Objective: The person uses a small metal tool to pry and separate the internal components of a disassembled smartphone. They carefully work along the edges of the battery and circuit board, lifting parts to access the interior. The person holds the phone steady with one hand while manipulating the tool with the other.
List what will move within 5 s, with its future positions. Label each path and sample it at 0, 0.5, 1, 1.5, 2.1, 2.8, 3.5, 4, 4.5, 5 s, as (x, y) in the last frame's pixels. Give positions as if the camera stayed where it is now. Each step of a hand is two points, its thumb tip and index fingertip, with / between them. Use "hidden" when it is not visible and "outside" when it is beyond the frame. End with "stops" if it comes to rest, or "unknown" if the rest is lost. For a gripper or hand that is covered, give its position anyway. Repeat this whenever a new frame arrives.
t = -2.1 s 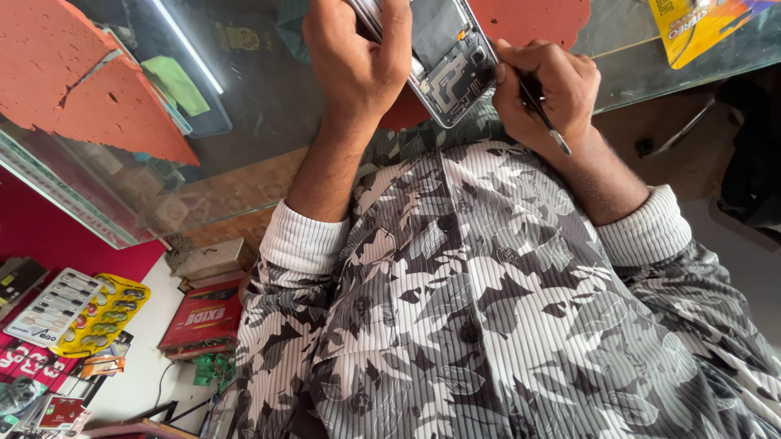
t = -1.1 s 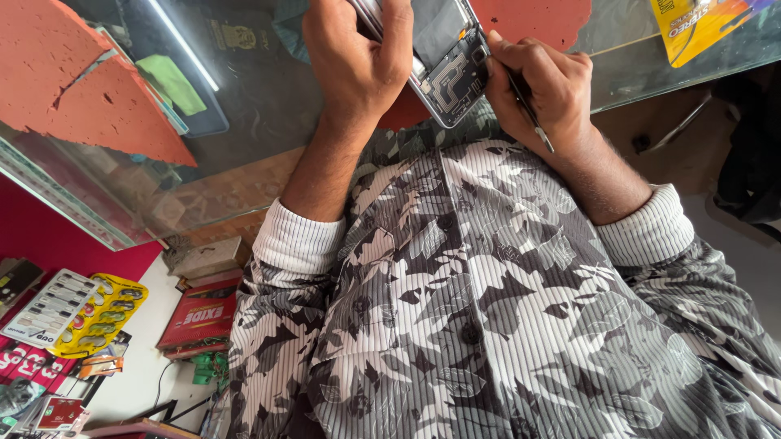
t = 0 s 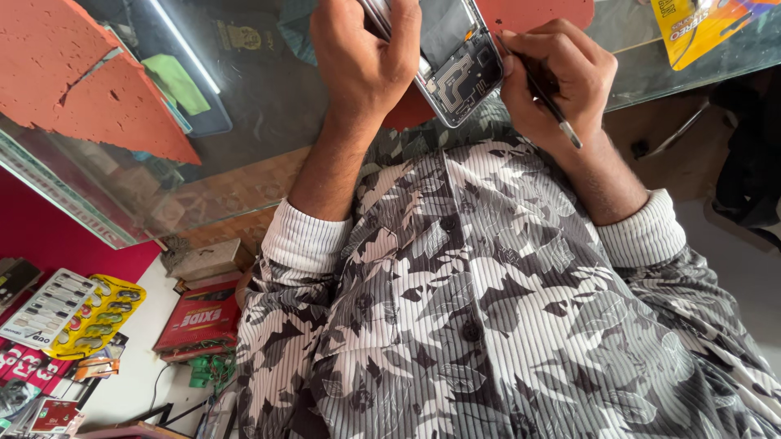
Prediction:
opened smartphone: (438, 33) (436, 36) (438, 40) (439, 47) outside (423, 1) outside stops
thin black-handled metal tool: (545, 99) (550, 103) (538, 104) (530, 106) (532, 71) (524, 76) (534, 70) (531, 64) (523, 64) (528, 68)
left hand: outside/(385, 5) outside/(383, 8) outside/(386, 14) outside/(384, 19) outside outside outside outside outside outside
right hand: (512, 54)/(514, 41) (511, 64)/(526, 62) (507, 61)/(510, 52) (501, 61)/(504, 50) (504, 27)/(507, 14) (488, 31)/(493, 20) (497, 26)/(499, 16) stops

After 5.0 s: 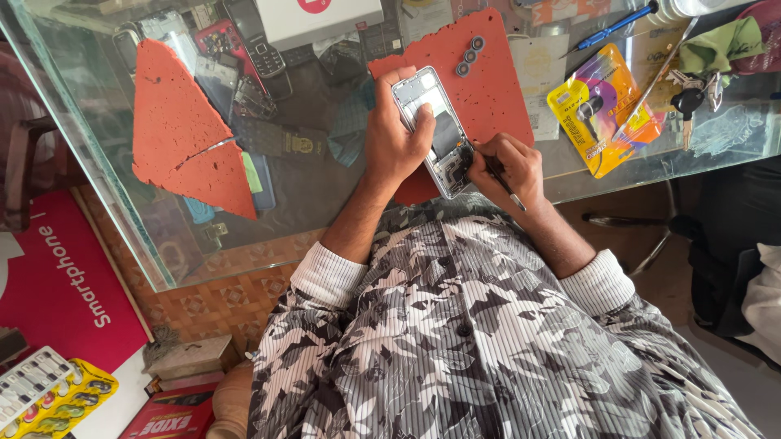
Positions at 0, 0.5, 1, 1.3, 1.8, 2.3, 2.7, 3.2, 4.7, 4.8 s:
thin black-handled metal tool: (499, 178) (493, 173) (503, 172) (505, 169) (501, 172) (498, 169) (500, 170) (496, 160) (518, 145) (505, 147)
right hand: (476, 152)/(479, 147) (474, 149)/(477, 145) (474, 142)/(485, 145) (475, 139)/(481, 137) (476, 144)/(484, 146) (474, 139)/(481, 141) (474, 142)/(484, 146) (472, 138)/(481, 140) (486, 115)/(481, 108) (484, 130)/(479, 124)

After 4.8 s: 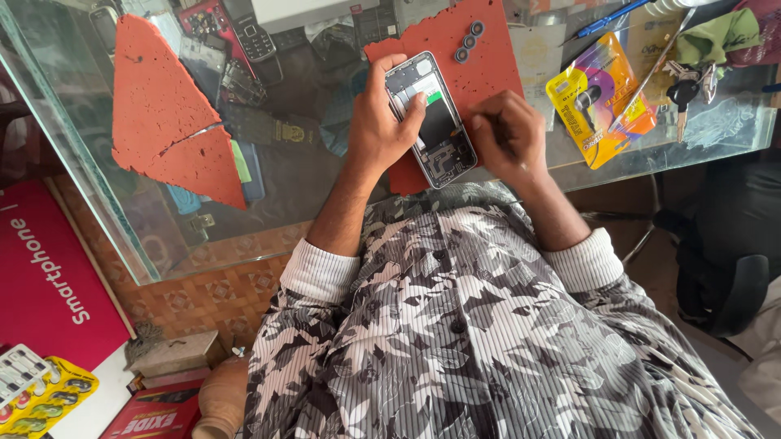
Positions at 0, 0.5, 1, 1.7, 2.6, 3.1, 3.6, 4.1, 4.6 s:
thin black-handled metal tool: (503, 135) (489, 145) (490, 147) (502, 154) (492, 169) (493, 167) (484, 166) (488, 163) (490, 158)
right hand: (481, 117)/(476, 111) (464, 132)/(467, 119) (473, 127)/(478, 122) (487, 137)/(491, 117) (472, 145)/(473, 139) (472, 145)/(474, 140) (467, 142)/(468, 136) (469, 136)/(469, 132) (472, 131)/(474, 126)

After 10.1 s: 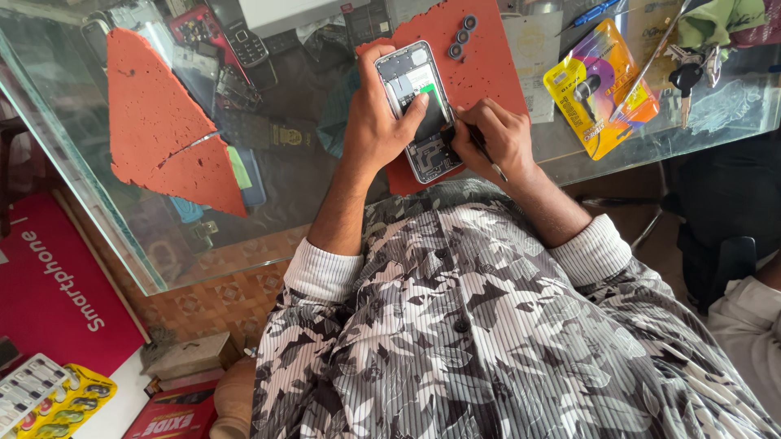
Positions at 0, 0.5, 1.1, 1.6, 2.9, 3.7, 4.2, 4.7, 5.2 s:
thin black-handled metal tool: (482, 149) (475, 145) (487, 153) (496, 145) (475, 129) (494, 124) (495, 119) (504, 106) (502, 94)
left hand: (423, 95)/(393, 48) (424, 94)/(395, 48) (425, 96)/(393, 49) (418, 89)/(378, 45) (429, 109)/(397, 77) (431, 109)/(400, 86) (430, 109)/(398, 81) stops
right hand: (458, 120)/(462, 120) (456, 119)/(457, 114) (465, 129)/(470, 125) (472, 116)/(476, 112) (460, 105)/(466, 97) (469, 109)/(477, 106) (467, 101)/(466, 103) (477, 74)/(474, 82) (471, 57)/(465, 65)

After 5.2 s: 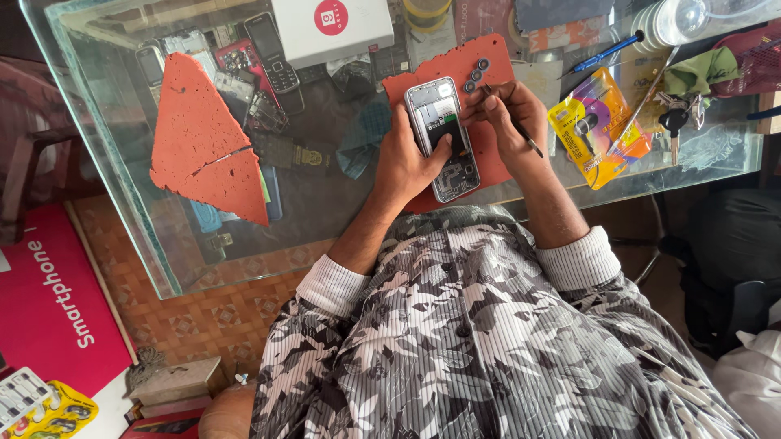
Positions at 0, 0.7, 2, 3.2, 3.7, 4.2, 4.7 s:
thin black-handled metal tool: (515, 123) (517, 109) (552, 96) (560, 109) (487, 141) (471, 140) (500, 139)
right hand: (488, 90)/(482, 98) (491, 75)/(484, 75) (535, 59)/(531, 58) (532, 79)/(524, 74) (467, 118)/(472, 114) (464, 123)/(474, 112) (480, 115)/(488, 113)

